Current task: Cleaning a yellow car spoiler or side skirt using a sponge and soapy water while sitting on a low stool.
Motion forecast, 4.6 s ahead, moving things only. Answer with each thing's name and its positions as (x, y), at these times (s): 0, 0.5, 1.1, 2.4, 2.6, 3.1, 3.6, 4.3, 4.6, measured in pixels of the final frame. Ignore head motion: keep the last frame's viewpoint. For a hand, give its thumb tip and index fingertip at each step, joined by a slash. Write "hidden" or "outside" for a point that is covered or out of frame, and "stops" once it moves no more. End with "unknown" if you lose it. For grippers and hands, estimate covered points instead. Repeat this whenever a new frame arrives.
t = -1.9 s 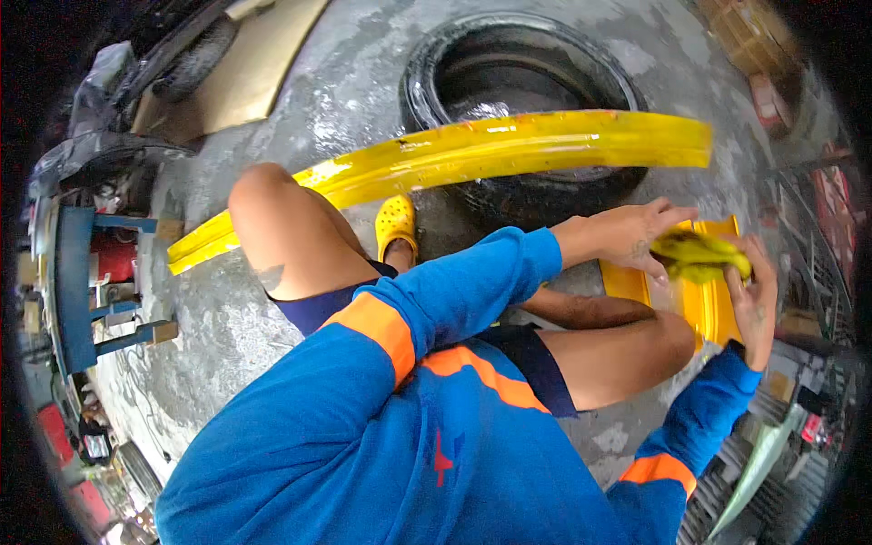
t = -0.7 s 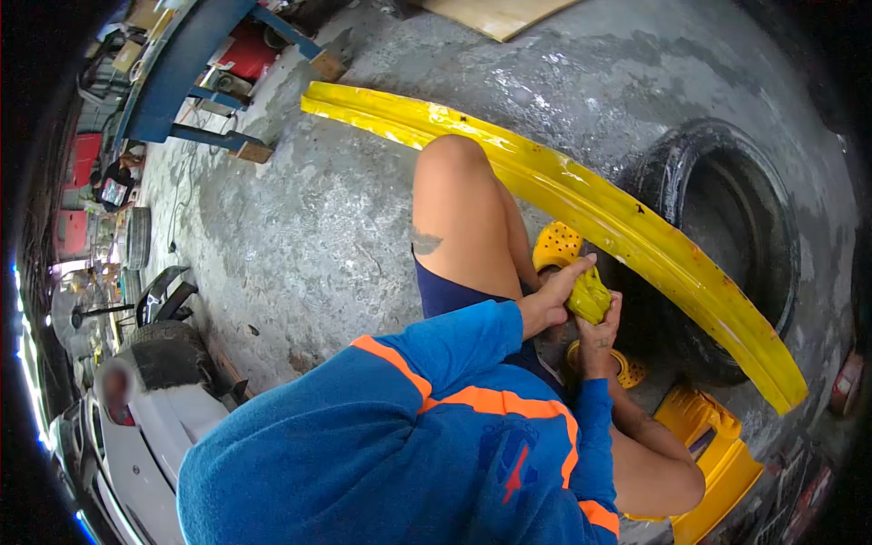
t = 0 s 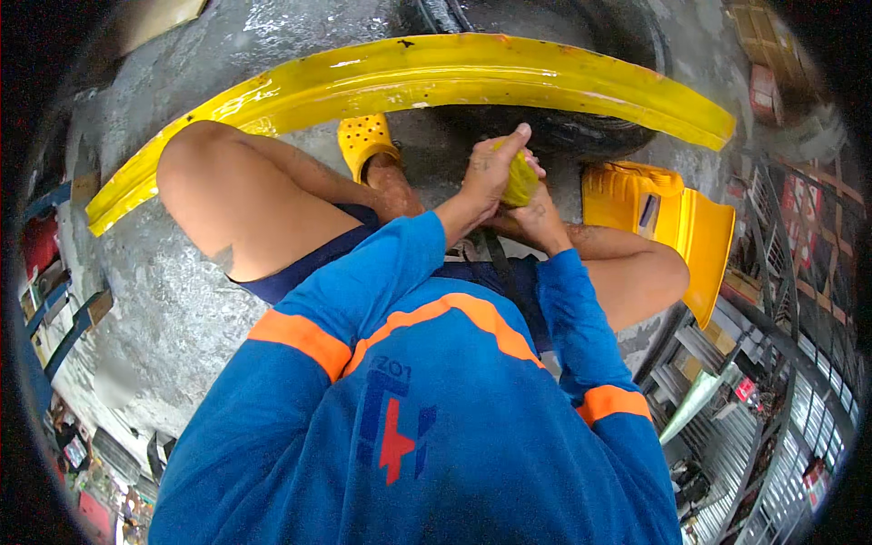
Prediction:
long yellow car spoiler: (388, 76) (388, 76) (388, 76) (388, 76) (388, 76) (454, 44) (556, 80) (447, 67) (407, 71)
yellow cleaning cloth: (518, 177) (531, 161) (511, 130) (537, 139) (595, 145) (622, 71) (705, 111) (602, 85) (328, 78)
left hand: (525, 129)/(528, 156) (527, 106)/(545, 125) (497, 72)/(511, 90) (535, 212)/(563, 205) (594, 155)/(628, 127) (615, 91)/(635, 75) (704, 124)/(709, 120) (602, 92)/(599, 82) (343, 84)/(339, 70)
right hand: (497, 198)/(496, 169) (509, 186)/(530, 150) (519, 166)/(511, 132) (508, 94)/(497, 101) (613, 81)/(574, 83) (681, 134)/(660, 120) (673, 127)/(663, 111) (685, 135)/(671, 120) (692, 133)/(677, 118)

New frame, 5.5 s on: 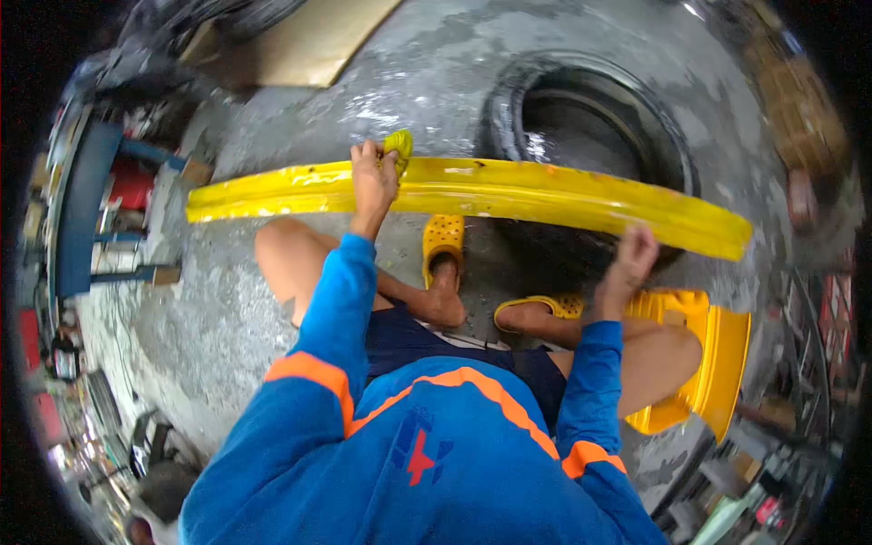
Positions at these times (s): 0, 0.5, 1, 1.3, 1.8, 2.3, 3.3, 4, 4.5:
long yellow car spoiler: (463, 187) (498, 189) (498, 189) (498, 189) (498, 189) (567, 201) (526, 177) (444, 188) (444, 193)
yellow cleaning cloth: (396, 150) (541, 244) (538, 294) (556, 288) (486, 189) (560, 172) (672, 181) (391, 168) (427, 172)
left hand: (398, 162)/(389, 157) (531, 232)/(520, 226) (489, 305)/(503, 281) (470, 275)/(503, 257) (489, 157)/(500, 146) (574, 203)/(588, 189) (695, 226)/(693, 225) (394, 174)/(390, 162) (440, 172)/(434, 165)
right hand: (625, 228)/(634, 225) (543, 266)/(548, 261) (606, 247)/(606, 241) (654, 275)/(652, 274) (612, 248)/(606, 241) (635, 228)/(631, 232) (641, 244)/(644, 240) (637, 210)/(645, 214) (459, 151)/(472, 150)

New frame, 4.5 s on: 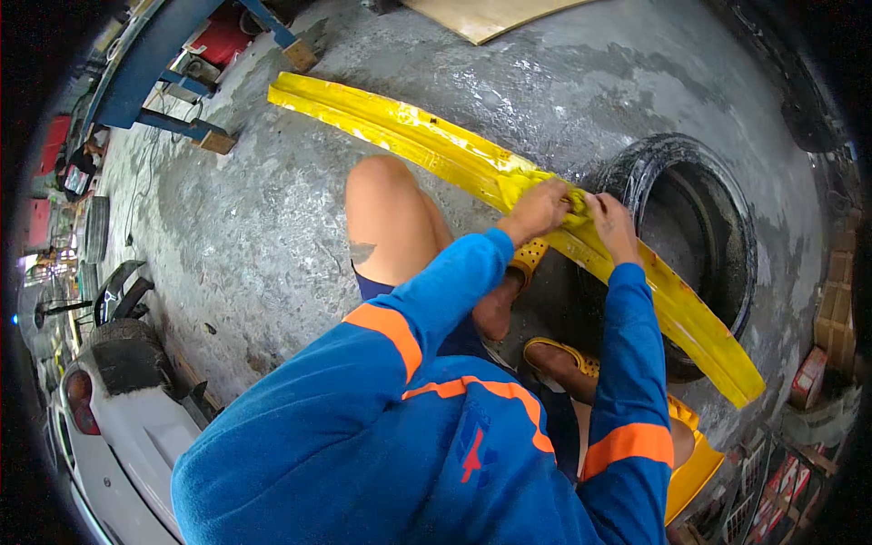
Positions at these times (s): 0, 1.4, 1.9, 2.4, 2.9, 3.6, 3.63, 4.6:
long yellow car spoiler: (559, 225) (610, 227) (611, 227) (593, 213) (592, 214) (572, 197) (576, 202) (585, 217)
yellow cleaning cloth: (552, 195) (668, 291) (586, 185) (621, 227) (446, 64) (427, 67) (440, 81) (350, 4)
left hand: (564, 203)/(561, 192) (687, 309)/(695, 297) (597, 189)/(603, 177) (638, 236)/(642, 224) (452, 63)/(447, 58) (447, 65)/(442, 58) (458, 74)/(454, 66) outside
right hand: (592, 196)/(600, 199) (707, 315)/(714, 311) (702, 306)/(704, 301) (699, 307)/(703, 301) (700, 309)/(705, 300) (703, 307)/(703, 301) (704, 309)/(705, 303) (698, 288)/(706, 289)

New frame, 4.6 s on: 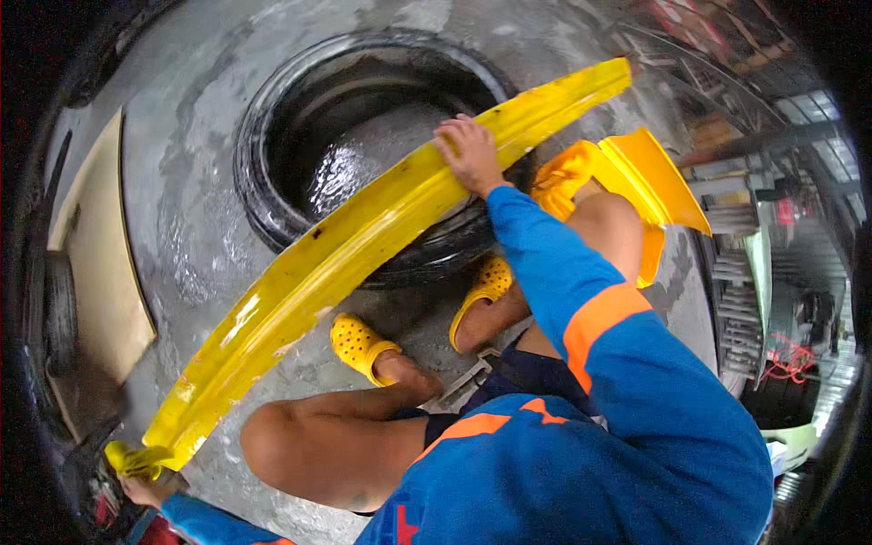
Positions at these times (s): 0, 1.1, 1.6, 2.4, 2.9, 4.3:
long yellow car spoiler: (341, 252) (447, 208) (447, 208) (424, 205) (424, 203) hidden
yellow cleaning cloth: (136, 461) (649, 249) (667, 213) stops
left hand: (122, 462)/(115, 453) (478, 466)/(450, 423) (417, 446)/(400, 416) (434, 164)/(424, 180) (433, 153)/(421, 171) unknown
right hand: (436, 145)/(441, 131) (703, 239)/(696, 223) (745, 156)/(749, 139) (398, 330)/(397, 304) (444, 395)/(439, 387) unknown

